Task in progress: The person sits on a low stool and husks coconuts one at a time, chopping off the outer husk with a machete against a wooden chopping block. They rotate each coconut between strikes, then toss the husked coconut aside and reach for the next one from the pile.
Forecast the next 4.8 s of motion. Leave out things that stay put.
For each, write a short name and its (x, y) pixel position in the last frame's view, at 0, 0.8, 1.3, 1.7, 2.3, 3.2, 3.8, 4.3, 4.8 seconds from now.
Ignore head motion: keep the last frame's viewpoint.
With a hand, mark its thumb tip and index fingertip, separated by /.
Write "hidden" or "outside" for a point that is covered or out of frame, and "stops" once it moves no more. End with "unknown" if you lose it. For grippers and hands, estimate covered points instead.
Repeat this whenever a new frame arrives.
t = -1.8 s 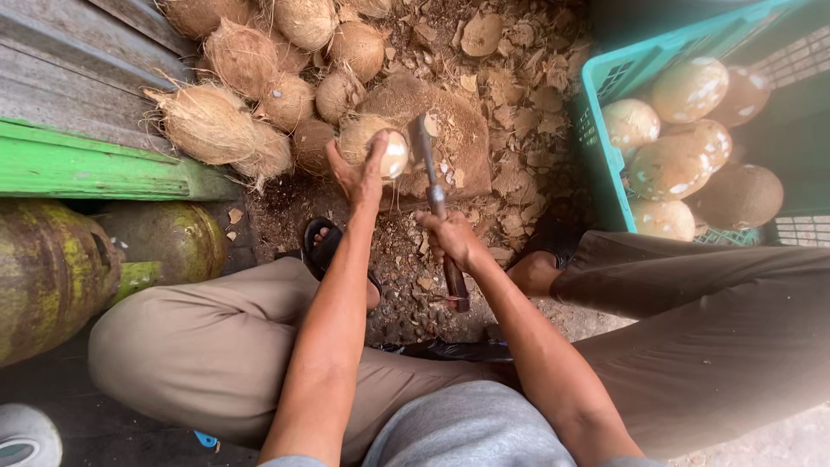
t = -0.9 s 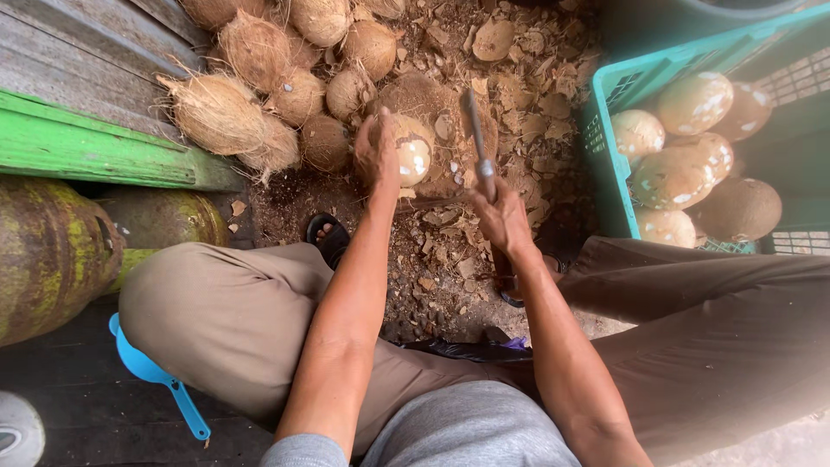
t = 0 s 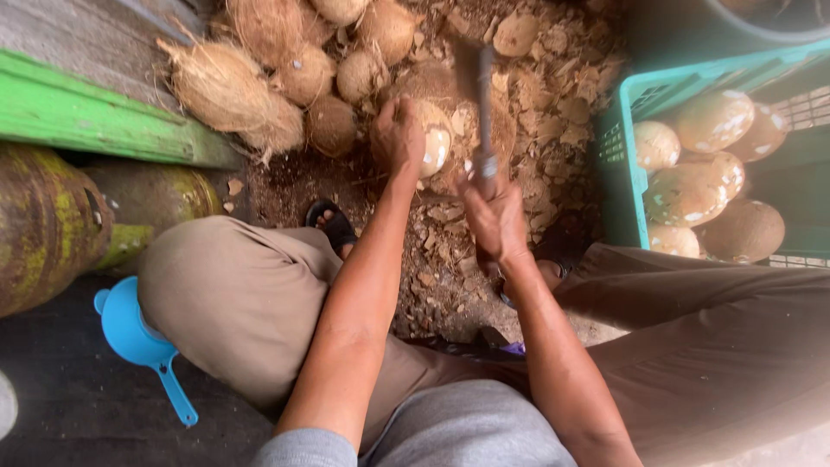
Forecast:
machete with wooden handle: (486, 156) (478, 154) (471, 161) (490, 168) (484, 162) (499, 147) (465, 171) (473, 151) (485, 147)
right hand: (463, 184)/(471, 205) (455, 180)/(458, 200) (457, 181)/(457, 186) (468, 185)/(468, 193) (464, 190)/(472, 209) (473, 174)/(487, 201) (443, 187)/(455, 212) (452, 179)/(462, 204) (462, 177)/(468, 195)

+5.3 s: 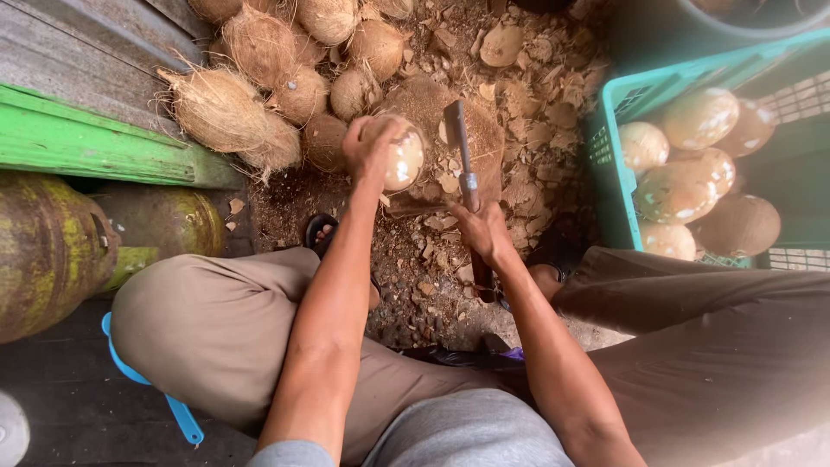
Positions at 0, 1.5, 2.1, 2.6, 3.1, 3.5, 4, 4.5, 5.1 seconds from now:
partly shelled coconut: (390, 153) (407, 155) stops
machete with wooden handle: (469, 188) (467, 191) (472, 196) (456, 189) (472, 189) (475, 181) (462, 184) (474, 157) (455, 196)
left hand: (397, 125)/(380, 123) (399, 117)/(393, 120) (419, 122)/(386, 112) (396, 123)/(376, 139) (404, 129)/(386, 137) (394, 120)/(371, 132) (394, 107)/(396, 119) (399, 115)/(396, 121) (401, 115)/(401, 126)
right hand: (457, 205)/(458, 213) (454, 207)/(461, 219) (458, 212)/(454, 217) (448, 206)/(458, 223) (463, 201)/(466, 219) (464, 203)/(472, 217) (452, 204)/(465, 227) (453, 188)/(465, 210) (439, 211)/(447, 234)

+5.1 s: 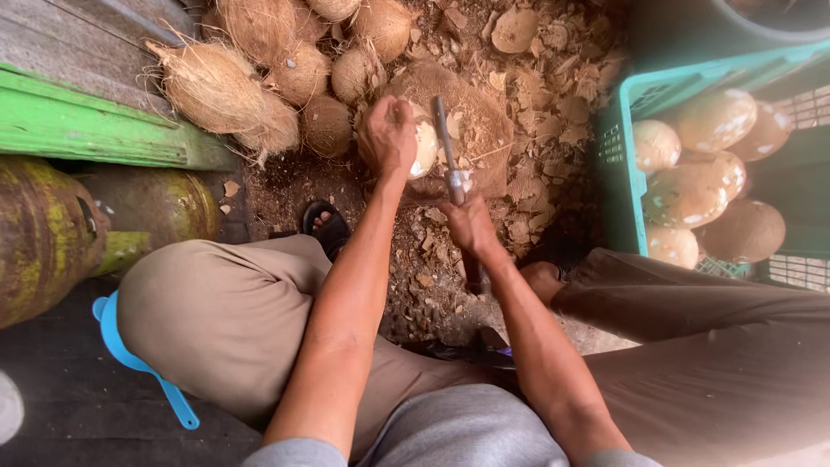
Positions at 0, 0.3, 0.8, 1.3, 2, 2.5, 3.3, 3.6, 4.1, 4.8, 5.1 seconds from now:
machete with wooden handle: (456, 185) (468, 174) (467, 181) (466, 176) (483, 170) (475, 185) (490, 175) (523, 160) (464, 176) (484, 160) (461, 181)
left hand: (405, 99)/(404, 110) (409, 97)/(394, 103) (402, 100)/(392, 106) (413, 104)/(400, 97) (388, 102)/(394, 119) (393, 111)/(380, 117) (411, 116)/(368, 115) (403, 114)/(374, 107) (403, 105)/(388, 103) (409, 118)/(399, 108) (409, 117)/(391, 107)
right hand: (440, 200)/(447, 224) (451, 192)/(457, 205) (452, 196)/(459, 216) (453, 197)/(460, 215) (464, 194)/(471, 208) (465, 201)/(469, 217) (476, 194)/(487, 194) (504, 170)/(507, 179) (448, 191)/(453, 212) (465, 184)/(473, 203) (451, 195)/(458, 214)

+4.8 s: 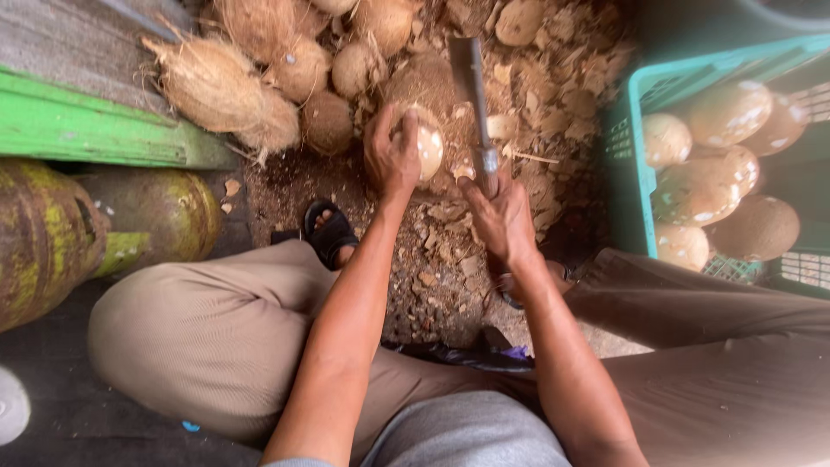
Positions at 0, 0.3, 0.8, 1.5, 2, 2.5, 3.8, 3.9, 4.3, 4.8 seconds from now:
partly shelled coconut: (409, 144) (410, 145) (405, 146) (404, 145) (404, 146) (404, 144) (401, 143) (397, 142) (392, 135) (393, 142)
machete with wooden handle: (488, 156) (465, 178) (477, 179) (473, 174) (473, 181) (476, 182) (453, 195) (453, 195) (467, 194) (474, 174)
left hand: (411, 113)/(401, 103) (411, 113)/(393, 103) (407, 120)/(397, 102) (403, 119)/(392, 106) (393, 120)/(378, 109) (392, 119)/(375, 108) (389, 116)/(366, 110) (383, 116)/(368, 110) (387, 103)/(358, 99) (410, 107)/(384, 105)
right hand: (468, 181)/(477, 200) (454, 192)/(461, 211) (455, 200)/(470, 217) (462, 195)/(459, 206) (459, 199)/(460, 217) (461, 199)/(469, 221) (435, 215)/(440, 231) (442, 216)/(445, 228) (451, 211)/(471, 223) (459, 193)/(468, 203)

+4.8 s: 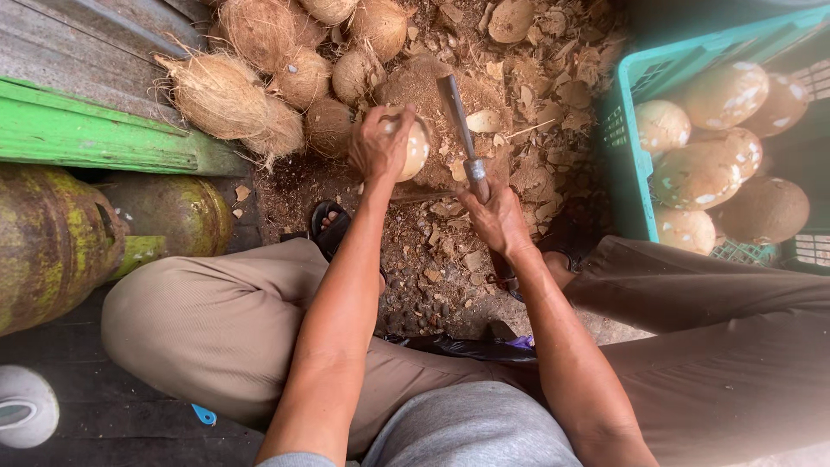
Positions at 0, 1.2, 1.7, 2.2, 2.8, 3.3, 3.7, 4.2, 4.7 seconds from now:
machete with wooden handle: (475, 171) (450, 176) (468, 157) (467, 179) (470, 164) (473, 156) (465, 169) (474, 177) (456, 177)
left hand: (410, 110)/(386, 109) (400, 118)/(406, 126) (403, 113)/(398, 112) (397, 119)/(398, 115) (395, 119)/(400, 116) (395, 119)/(400, 120) (388, 113)/(398, 129) (385, 109)/(395, 120) (390, 113)/(400, 127)
right hand: (461, 191)/(471, 200) (435, 188)/(451, 212) (453, 182)/(452, 196) (451, 185)/(451, 195) (453, 189)/(454, 204) (451, 180)/(459, 203) (453, 186)/(458, 204) (455, 187)/(463, 209) (441, 189)/(459, 210)

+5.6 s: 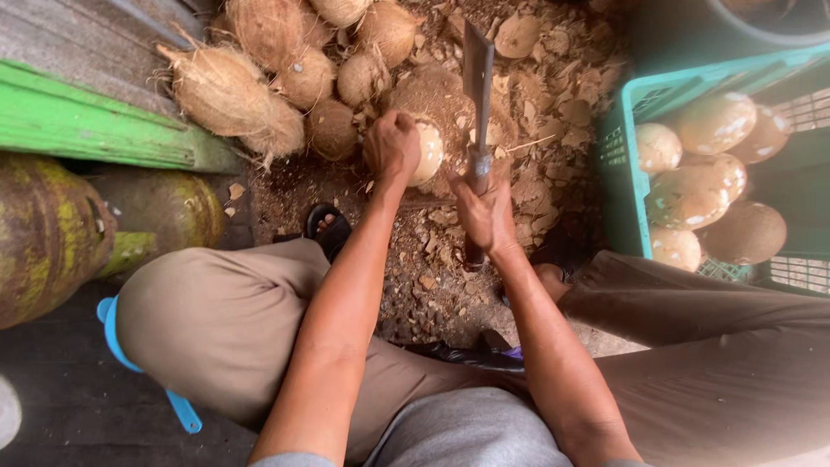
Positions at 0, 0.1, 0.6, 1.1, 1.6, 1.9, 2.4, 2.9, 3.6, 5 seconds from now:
machete with wooden handle: (480, 147) (465, 174) (463, 191) (477, 185) (461, 183) (466, 173) (472, 168) (476, 172) (452, 182) (488, 181)
left hand: (402, 118)/(407, 134) (400, 117)/(406, 132) (402, 117)/(405, 131) (404, 115)/(387, 122) (395, 121)/(404, 125) (401, 121)/(404, 121) (406, 127)/(408, 123) (402, 125)/(404, 123) (402, 119)/(400, 124) (384, 116)/(389, 128)
right hand: (457, 181)/(468, 202) (448, 187)/(457, 207) (449, 208)/(450, 215) (464, 201)/(467, 197) (447, 194)/(450, 210) (459, 191)/(457, 199) (461, 194)/(462, 208) (459, 188)/(466, 218) (437, 195)/(443, 212) (471, 198)/(480, 217)

